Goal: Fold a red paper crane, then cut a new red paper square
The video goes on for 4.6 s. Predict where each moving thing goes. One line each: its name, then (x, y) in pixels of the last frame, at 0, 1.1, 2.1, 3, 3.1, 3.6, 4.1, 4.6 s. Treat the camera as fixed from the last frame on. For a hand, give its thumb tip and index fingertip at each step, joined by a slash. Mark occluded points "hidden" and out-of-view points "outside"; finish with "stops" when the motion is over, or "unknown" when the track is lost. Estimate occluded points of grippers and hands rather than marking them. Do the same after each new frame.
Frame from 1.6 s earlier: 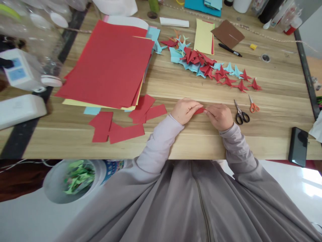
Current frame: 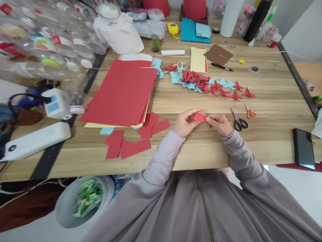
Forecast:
left hand: (203, 122)/(204, 110) (206, 121)/(203, 117) (206, 120)/(203, 117) (202, 115)/(200, 112) (201, 114)/(199, 112) (200, 121)/(201, 115) (198, 121)/(197, 122) (194, 119)/(195, 122)

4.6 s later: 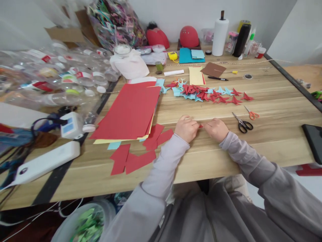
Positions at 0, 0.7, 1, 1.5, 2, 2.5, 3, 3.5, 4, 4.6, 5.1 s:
right hand: (204, 128)/(201, 126) (202, 127)/(203, 128) (203, 126)/(204, 125) (204, 125)/(204, 126) (203, 126)/(203, 126) (204, 127)/(206, 130) (204, 126)/(204, 128) (205, 126)/(207, 129) (206, 125)/(210, 131) (204, 127)/(204, 127) (203, 126)/(202, 125)

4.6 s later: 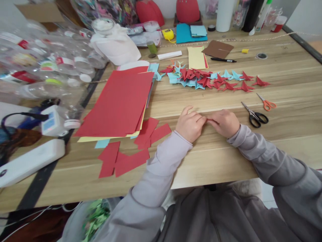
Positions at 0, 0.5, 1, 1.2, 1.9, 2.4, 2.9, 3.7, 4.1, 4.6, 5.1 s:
partly folded red paper crane: (207, 120) (206, 117) (206, 120) (205, 114) (203, 113) (205, 116) (208, 112) (208, 113) stops
left hand: (203, 120)/(205, 121) (203, 119)/(204, 119) (201, 121)/(205, 120) (201, 117)/(203, 115) (199, 113)/(201, 113) (205, 113)/(204, 106) (208, 119)/(209, 114) (207, 120)/(208, 116) (209, 119)/(207, 118) (209, 118)/(205, 118) (208, 118)/(204, 117)
right hand: (207, 120)/(207, 120) (206, 119)/(205, 118) (208, 120)/(207, 122) (209, 116)/(207, 116) (209, 112)/(207, 106) (209, 112)/(202, 108) (208, 113)/(207, 108) (207, 116)/(207, 111) stops

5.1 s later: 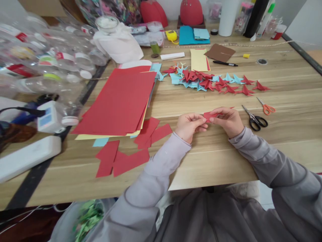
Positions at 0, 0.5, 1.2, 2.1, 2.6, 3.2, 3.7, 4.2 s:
left hand: (209, 120)/(205, 119) (206, 119)/(198, 115) (212, 120)/(201, 115) (211, 121)/(202, 116) (211, 122)/(202, 116) (199, 110)/(204, 117) (198, 112)/(205, 115) (211, 121)/(210, 115)
right hand: (208, 120)/(210, 115) (208, 120)/(209, 114) (208, 121)/(208, 115) (208, 120)/(208, 114) (208, 121)/(208, 113) (209, 118)/(211, 111) (212, 114)/(212, 111) (214, 120)/(207, 116)

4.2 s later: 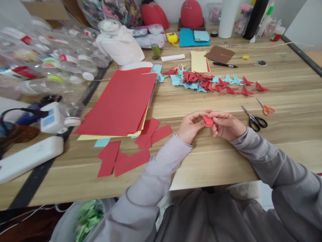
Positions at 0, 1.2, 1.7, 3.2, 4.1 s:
partly folded red paper crane: (208, 120) (211, 111) (211, 117) (208, 115) (208, 116)
left hand: (211, 122)/(209, 116) (207, 114)/(203, 102) (207, 112)/(210, 114) (211, 118)/(207, 116) (211, 119)/(206, 116)
right hand: (214, 121)/(207, 116) (212, 114)/(210, 109) (209, 122)/(208, 116) (209, 118)/(211, 119) (208, 118)/(210, 121)

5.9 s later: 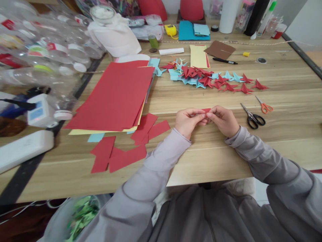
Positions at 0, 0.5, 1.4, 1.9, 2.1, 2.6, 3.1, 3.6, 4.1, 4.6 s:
right hand: (206, 115)/(209, 118) (207, 113)/(210, 117) (208, 113)/(212, 113) (210, 111)/(214, 111) stops

